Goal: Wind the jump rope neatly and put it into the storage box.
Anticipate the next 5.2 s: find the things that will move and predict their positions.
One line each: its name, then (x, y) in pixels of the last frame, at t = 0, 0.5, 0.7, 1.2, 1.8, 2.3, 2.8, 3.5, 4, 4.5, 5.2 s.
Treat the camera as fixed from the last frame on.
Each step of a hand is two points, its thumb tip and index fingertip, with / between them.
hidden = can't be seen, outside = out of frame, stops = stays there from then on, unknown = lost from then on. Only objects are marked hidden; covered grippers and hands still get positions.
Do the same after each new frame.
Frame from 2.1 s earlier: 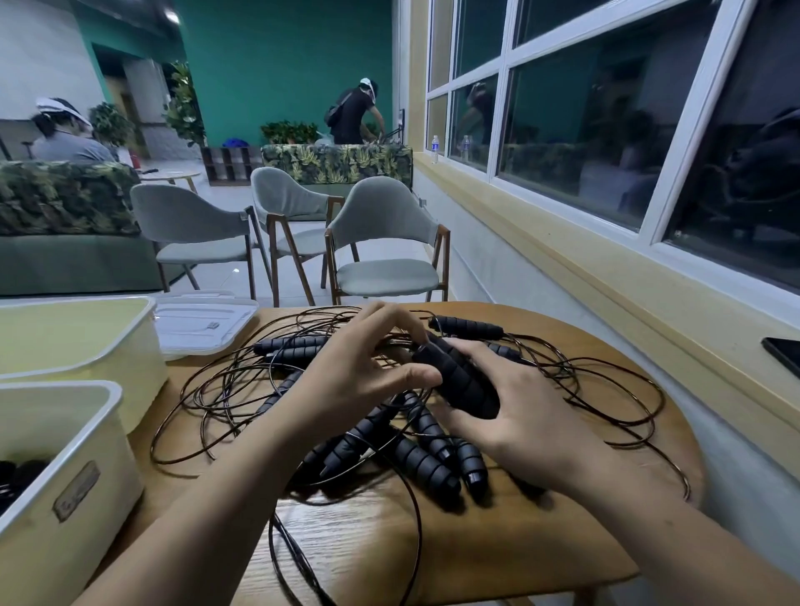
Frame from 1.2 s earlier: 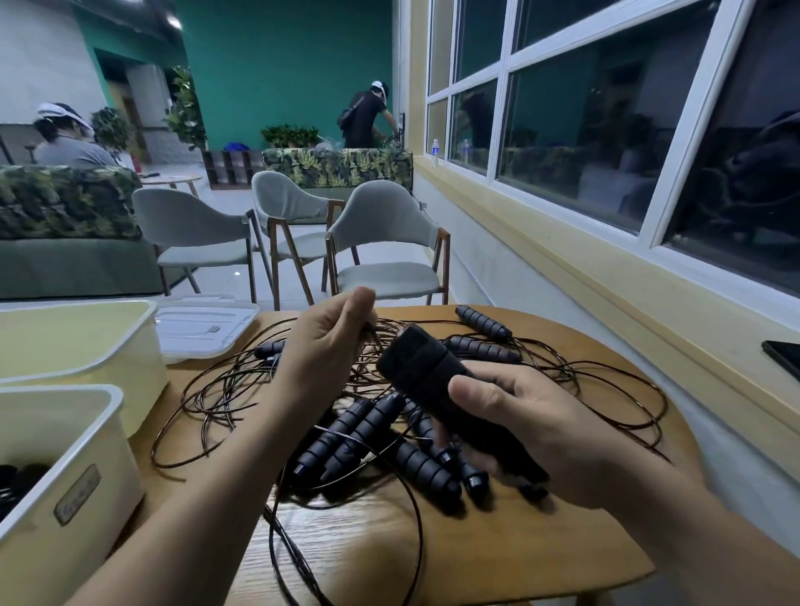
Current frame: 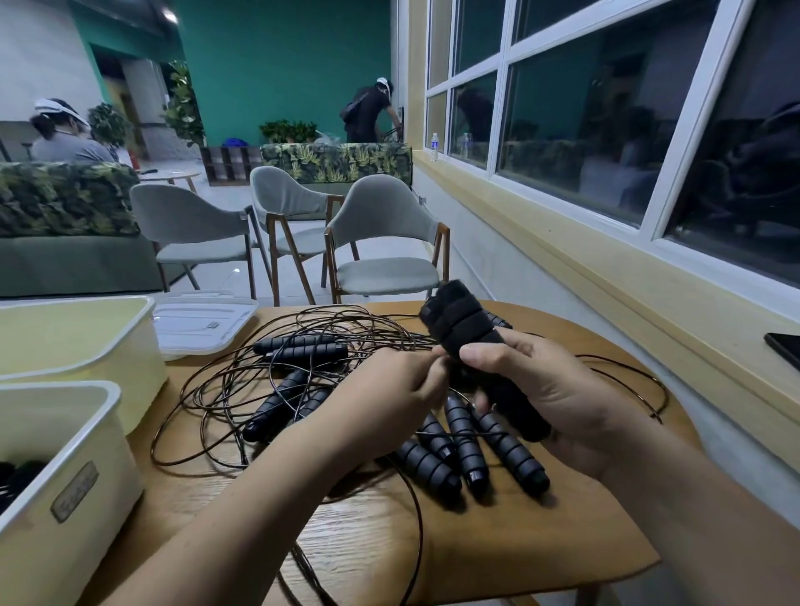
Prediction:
black jump rope with foam handles: (482, 357) (498, 367) (489, 417) (492, 431) (503, 349) (495, 400) (478, 445) (509, 337) (486, 372) (470, 443) (500, 339)
left hand: (447, 358)/(428, 399) (453, 376)/(420, 397) (464, 398)/(422, 394) (470, 376)/(441, 407) (463, 380)/(434, 399) (457, 372)/(442, 380) (454, 364)/(424, 389) (461, 381)/(427, 400) (456, 379)/(443, 388) (454, 374)/(430, 378) (450, 363)/(442, 392)
right hand: (460, 356)/(446, 357) (475, 368)/(466, 323) (452, 429)/(436, 388) (495, 464)/(441, 418) (487, 354)/(488, 318) (456, 421)/(463, 376) (480, 471)/(429, 428) (515, 322)/(506, 316) (471, 369)/(479, 352) (472, 442)/(461, 425) (506, 326)/(466, 341)

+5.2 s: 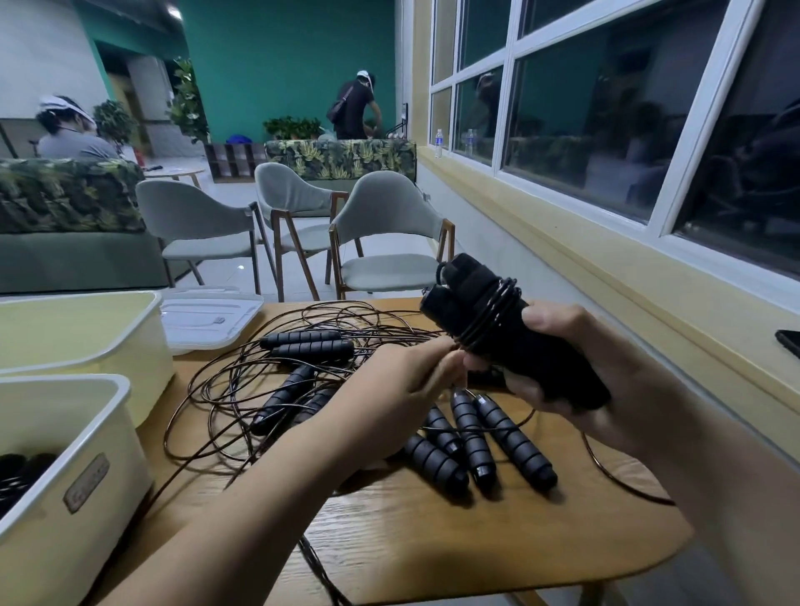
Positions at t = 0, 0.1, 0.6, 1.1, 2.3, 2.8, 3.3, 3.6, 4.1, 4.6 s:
black jump rope with foam handles: (510, 334) (508, 334) (498, 331) (473, 399) (487, 344) (479, 358) (462, 448) (466, 434) (485, 324) (475, 354)
left hand: (459, 357)/(451, 387) (466, 364)/(453, 385) (455, 379)/(452, 389) (460, 357)/(441, 358) (469, 393)/(449, 402) (466, 385)/(455, 380) (471, 400)/(424, 383) (465, 367)/(429, 384) (459, 353)/(447, 402) (474, 400)/(461, 398)
right hand: (518, 320)/(476, 335) (519, 319)/(493, 328) (496, 321)/(512, 312) (463, 379)/(463, 392) (497, 358)/(499, 338) (473, 358)/(481, 355) (474, 437)/(480, 438) (505, 429)/(487, 426) (507, 310)/(491, 333) (481, 337)/(487, 344)

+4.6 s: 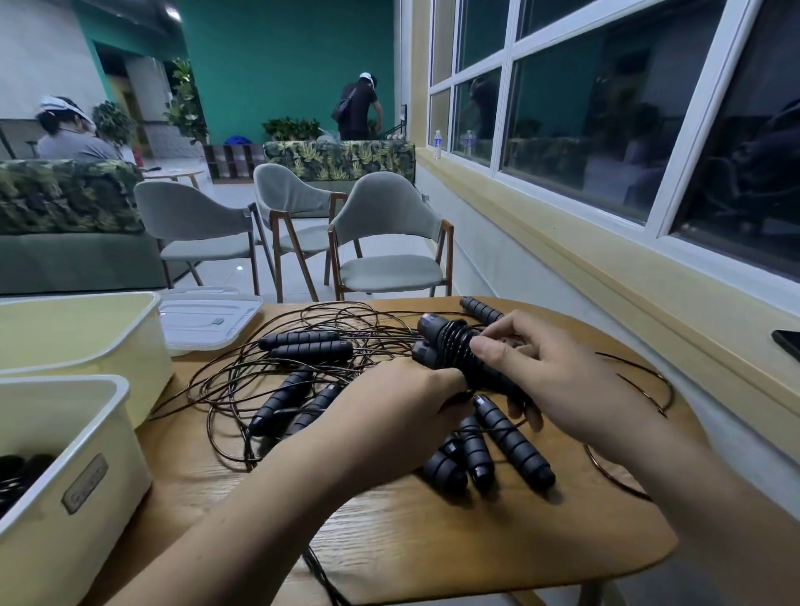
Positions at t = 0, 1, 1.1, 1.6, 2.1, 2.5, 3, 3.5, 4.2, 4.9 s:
black jump rope with foam handles: (472, 355) (453, 457) (454, 442) (473, 347) (470, 347) (461, 378) (439, 456) (432, 426) (475, 398) (424, 402)
left hand: (471, 401)/(458, 399) (467, 377)/(429, 374) (469, 367)/(433, 379) (462, 379)/(450, 411) (484, 404)/(457, 420) (482, 401)/(442, 412) (465, 406)/(440, 394) (441, 365)/(441, 356) (477, 373)/(493, 374) (421, 337)/(426, 372)
right hand: (479, 338)/(484, 344) (471, 382)/(470, 439) (484, 363)/(467, 422) (515, 304)/(490, 345) (516, 306)/(520, 332) (480, 340)/(499, 373) (439, 401)/(454, 436) (466, 366)/(449, 387) (510, 318)/(504, 318) (463, 319)/(461, 310)

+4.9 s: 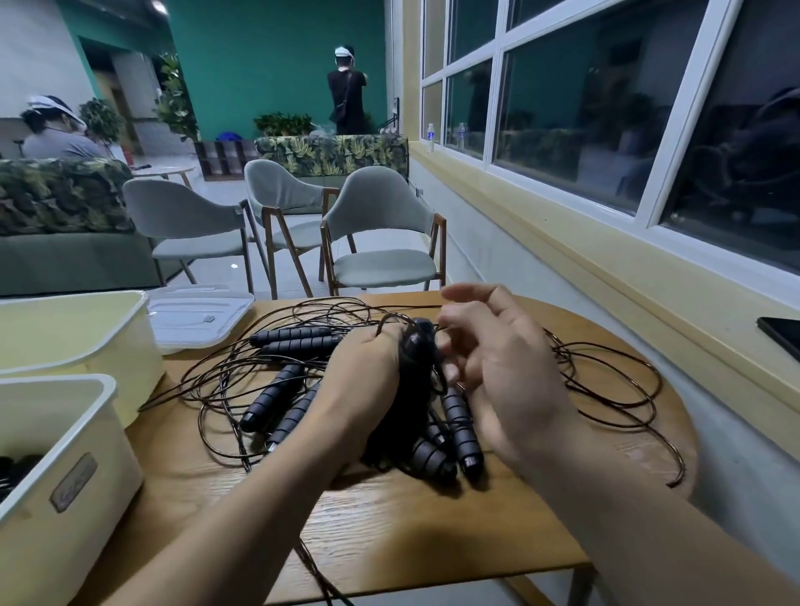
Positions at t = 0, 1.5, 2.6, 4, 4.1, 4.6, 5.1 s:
black jump rope with foam handles: (410, 394) (373, 411) (377, 414) (235, 299) (158, 299) outside outside
left hand: (407, 329)/(413, 364) (345, 310)/(371, 312) (377, 321)/(394, 320) (240, 282)/(259, 311) (176, 292)/(202, 313) outside outside
right hand: (447, 311)/(445, 302) (427, 344)/(398, 385) (436, 351)/(412, 392) (302, 296)/(277, 305) (227, 296)/(226, 308) outside outside

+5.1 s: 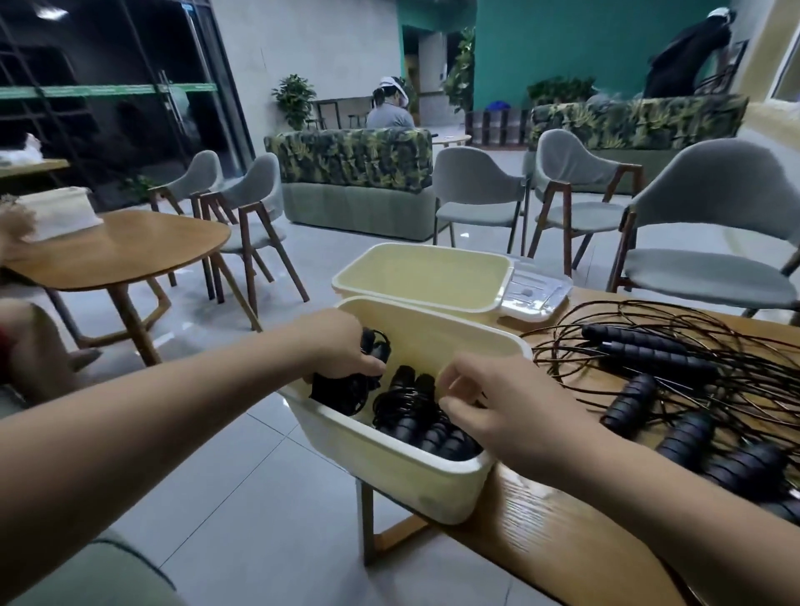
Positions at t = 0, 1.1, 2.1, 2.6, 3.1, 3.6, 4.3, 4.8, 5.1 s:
black jump rope with foam handles: (348, 375) (416, 415) hidden hidden hidden hidden hidden hidden hidden
left hand: (387, 364)/(340, 365) (580, 323)/(543, 328) outside outside outside outside outside outside outside
right hand: (443, 395)/(438, 386) (758, 354)/(736, 347) outside outside outside outside outside outside outside

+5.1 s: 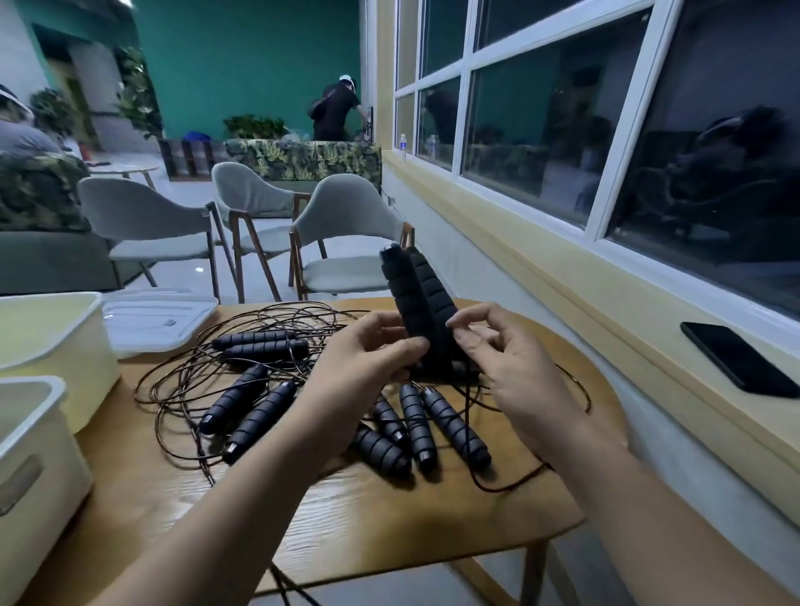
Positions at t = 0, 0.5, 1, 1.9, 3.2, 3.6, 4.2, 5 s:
black jump rope with foam handles: (421, 306) (430, 314) (430, 336) (456, 420) (428, 389) (418, 370) (438, 364) (420, 432)
left hand: (420, 344)/(420, 326) (400, 339)/(397, 318) (443, 382)/(420, 311) (424, 438)/(465, 360) unknown
right hand: (461, 331)/(453, 330) (434, 363)/(447, 323) (431, 394)/(422, 351) (447, 369)/(414, 421) (442, 355)/(383, 384) (437, 337)/(384, 363) (453, 326)/(403, 362) (414, 411)/(428, 442)

